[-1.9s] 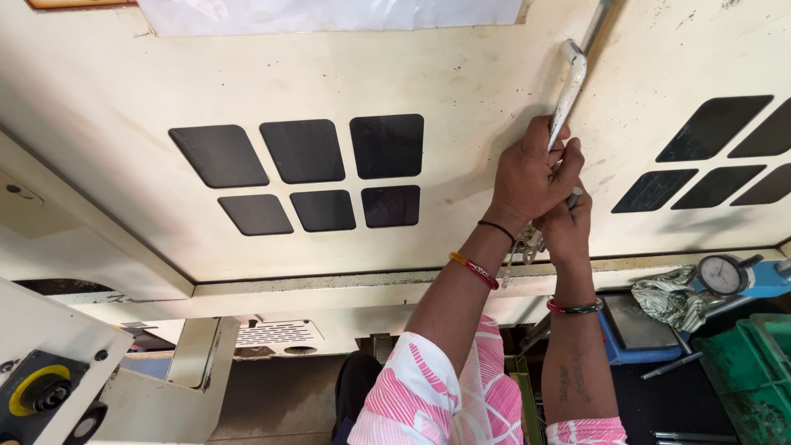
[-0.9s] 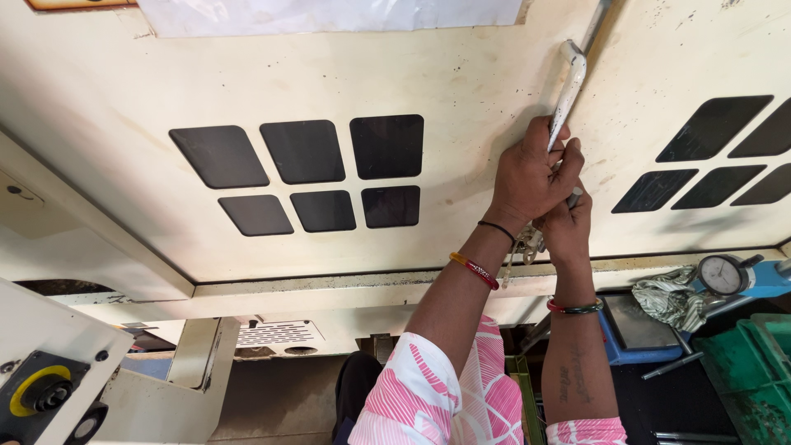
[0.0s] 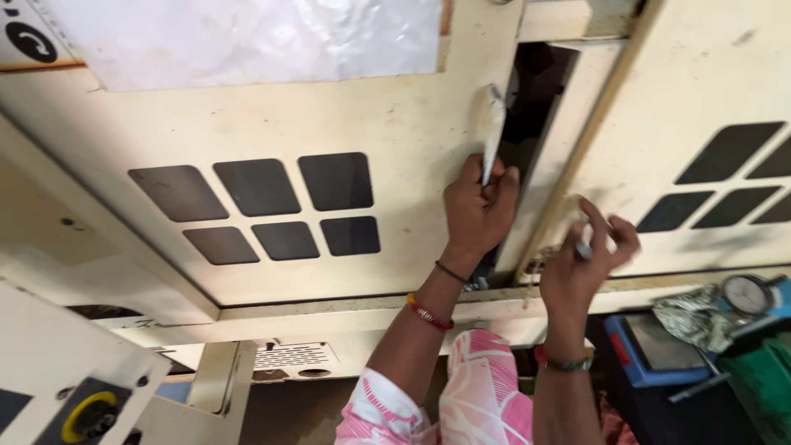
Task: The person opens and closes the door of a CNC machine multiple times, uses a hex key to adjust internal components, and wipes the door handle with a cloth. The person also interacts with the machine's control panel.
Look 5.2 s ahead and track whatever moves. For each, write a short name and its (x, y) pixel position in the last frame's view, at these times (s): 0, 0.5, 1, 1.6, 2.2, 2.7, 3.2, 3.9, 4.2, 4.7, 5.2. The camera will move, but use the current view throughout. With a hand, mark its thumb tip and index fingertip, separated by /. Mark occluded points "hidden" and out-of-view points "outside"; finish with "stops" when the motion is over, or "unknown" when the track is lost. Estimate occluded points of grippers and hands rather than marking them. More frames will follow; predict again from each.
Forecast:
cream sliding machine door with windows: (309, 155) (180, 151) (107, 117) (50, 120) (51, 120) (50, 124) (45, 122) (52, 119) (69, 133) (137, 190) (209, 185)
steel rod: (582, 247) (412, 212) (360, 182) (331, 162) (334, 138) (319, 138) (310, 136) (312, 132) (304, 136) (304, 136) hidden
steel rod: hidden hidden (327, 146) (332, 141) (349, 151) (325, 159) (321, 177) (329, 179) (307, 188) (289, 240) (265, 306)
left hand: (512, 168)/(500, 177) (319, 188)/(322, 197) (202, 196)/(211, 204) (150, 193)/(160, 204) (145, 194)/(156, 205) (144, 194)/(156, 206) (137, 193)/(149, 207) (137, 190)/(150, 198) (120, 196)/(152, 198) (174, 186)/(205, 200) (299, 167)/(319, 173)
right hand: (572, 213)/(564, 205) (449, 188)/(433, 186) (368, 151)/(389, 157) (338, 132)/(351, 136) (350, 132)/(370, 125) (326, 135)/(348, 133) (315, 152)/(330, 134) (322, 154)/(336, 133) (301, 188)/(294, 185) (234, 403)/(179, 401) outside

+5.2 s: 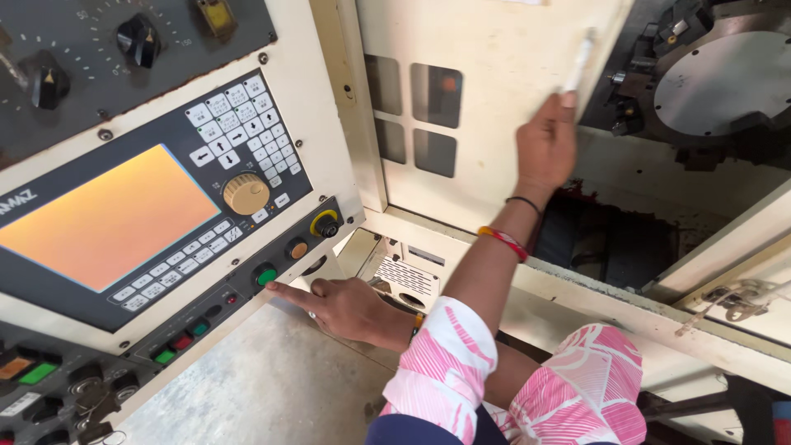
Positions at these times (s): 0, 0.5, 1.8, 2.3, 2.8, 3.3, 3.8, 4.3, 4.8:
cream sliding machine door with windows: (476, 87) (518, 95) (589, 107) stops
steel rod: (449, 215) (405, 268) outside outside outside outside outside outside outside
left hand: (570, 95)/(575, 112) (738, 139)/(726, 146) outside stops
right hand: (314, 306)/(273, 285) (343, 280)/(308, 257) outside outside outside outside outside outside outside

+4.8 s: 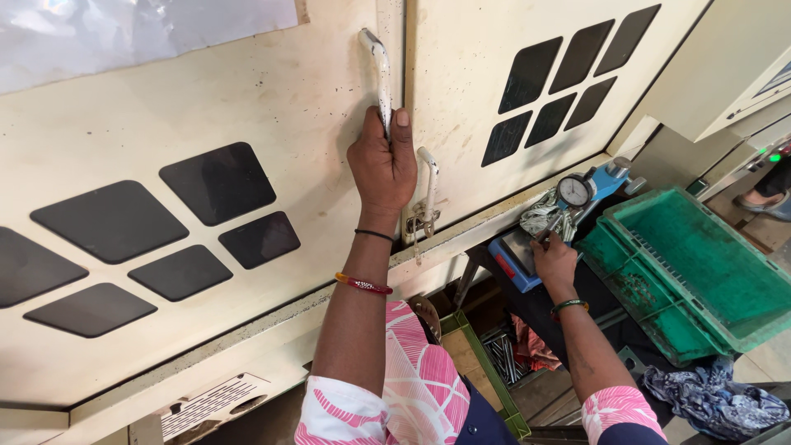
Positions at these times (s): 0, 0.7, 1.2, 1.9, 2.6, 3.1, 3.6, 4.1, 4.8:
steel rod: (549, 231) (548, 232) (548, 231) (482, 279) (407, 273) (266, 340) (234, 385) (214, 391) (347, 354)
flat metal snap gauge: hidden hidden hidden (613, 357) (605, 360) (601, 358) (605, 352) (500, 310) (360, 358)
flat metal snap gauge: hidden hidden hidden (641, 365) hidden hidden hidden (513, 328) (398, 371)
right hand: (534, 242)/(542, 237) (533, 241)/(542, 234) (532, 242)/(543, 240) (485, 293)/(482, 278) (587, 360)/(628, 348) (578, 348)/(618, 345) (586, 355)/(586, 334) (508, 279)/(500, 283) (376, 314)/(373, 334)

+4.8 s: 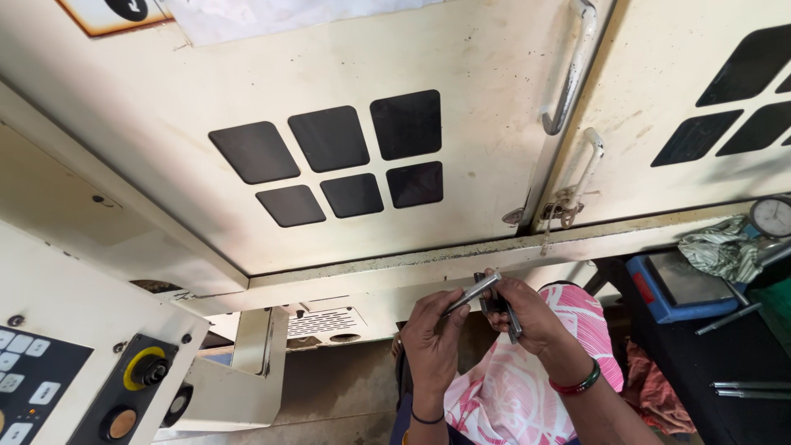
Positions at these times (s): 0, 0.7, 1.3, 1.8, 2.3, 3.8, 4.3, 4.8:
steel rod: (470, 294) (493, 293) (497, 301) (498, 305) (506, 313) (494, 340) (498, 330) (473, 318)
flat metal snap gauge: (489, 294) (498, 296) (500, 300) (495, 306) (499, 309) (482, 331) (487, 319) (497, 313)
flat metal snap gauge: (514, 324) (523, 323) (532, 325) (529, 323) (531, 324) hidden hidden (511, 285)
left hand: (466, 310)/(458, 291) (478, 311)/(475, 297) (479, 318)/(477, 306) (483, 324)/(477, 310) (486, 327)/(481, 316) (510, 347)/(499, 342) (505, 336)/(492, 338) (491, 323)/(478, 316)
right hand: (497, 276)/(488, 293) (504, 278)/(495, 295) (496, 285)/(498, 304) (489, 282)/(494, 307) (486, 287)/(494, 313) (460, 314)/(487, 324) (463, 302)/(485, 317) (514, 252)/(508, 280)

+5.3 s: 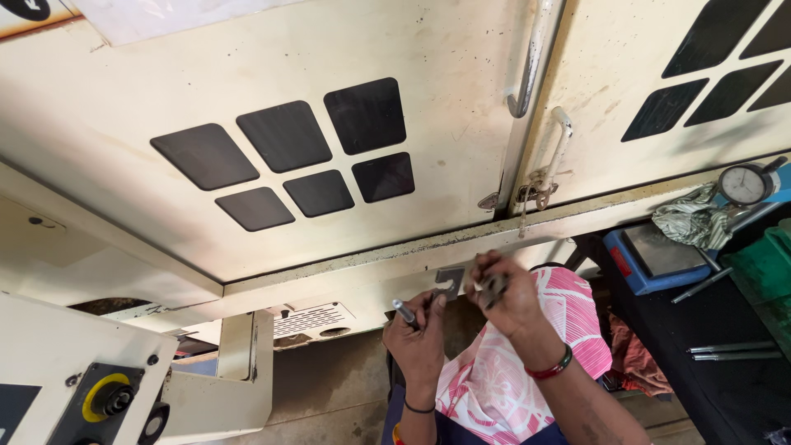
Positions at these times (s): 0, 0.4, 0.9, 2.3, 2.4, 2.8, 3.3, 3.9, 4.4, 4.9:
steel rod: (405, 314) (423, 305) (442, 294) (457, 331) (449, 325) (474, 307) (487, 312) (512, 339) (499, 341) (552, 295)
flat metal snap gauge: (449, 282) (479, 316) (489, 326) (507, 330) (510, 330) (511, 334) (522, 340) hidden hidden (740, 374)
flat metal snap gauge: (492, 288) (459, 281) (466, 293) (474, 301) (479, 300) (483, 309) (485, 315) (504, 326) (687, 346) (773, 402)
left hand: (440, 298)/(432, 305) (449, 300)/(443, 295) (441, 305)/(439, 299) (479, 321)/(456, 328) (466, 321)/(442, 324) (472, 324)/(463, 301) (480, 329)/(474, 315) (525, 354)/(497, 355) (524, 337)/(493, 356) (555, 322)/(548, 302)
right hand: (490, 266)/(490, 259) (467, 261)/(455, 279) (468, 264)/(466, 293) (469, 275)/(479, 306) (476, 272)/(486, 304) (478, 278)/(485, 313) (480, 288)/(490, 318) (494, 308)/(495, 343) (671, 335)/(683, 363) (595, 322)/(580, 310)

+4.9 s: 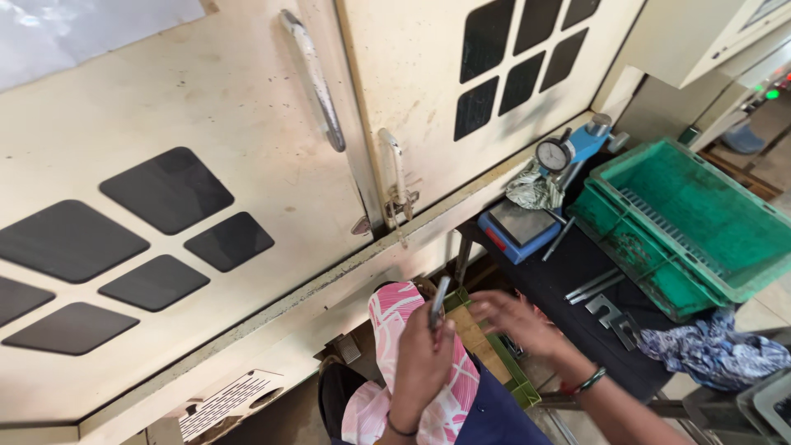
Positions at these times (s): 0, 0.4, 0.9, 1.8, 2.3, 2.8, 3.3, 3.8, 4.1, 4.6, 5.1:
cream sliding machine door with windows: (148, 173) (148, 173) (141, 174) (143, 180) stops
steel rod: (439, 300) (484, 271) (548, 215) (536, 211) (533, 204) (533, 202) (531, 200) (532, 200) (533, 197) (574, 201) (569, 237)
left hand: (449, 326)/(439, 308) (454, 260)/(409, 214) (362, 91)/(347, 107) (356, 99)/(345, 116) (355, 102)/(344, 118) stops
right hand: (487, 306)/(474, 298) (486, 272)/(479, 262) (528, 221)/(540, 214) (517, 224)/(526, 213) (517, 221)/(525, 210) (519, 214)/(527, 204) (518, 212)/(527, 204) (517, 211)/(526, 203) (518, 210)/(526, 203) (559, 204)/(558, 210) (541, 245)/(553, 260)

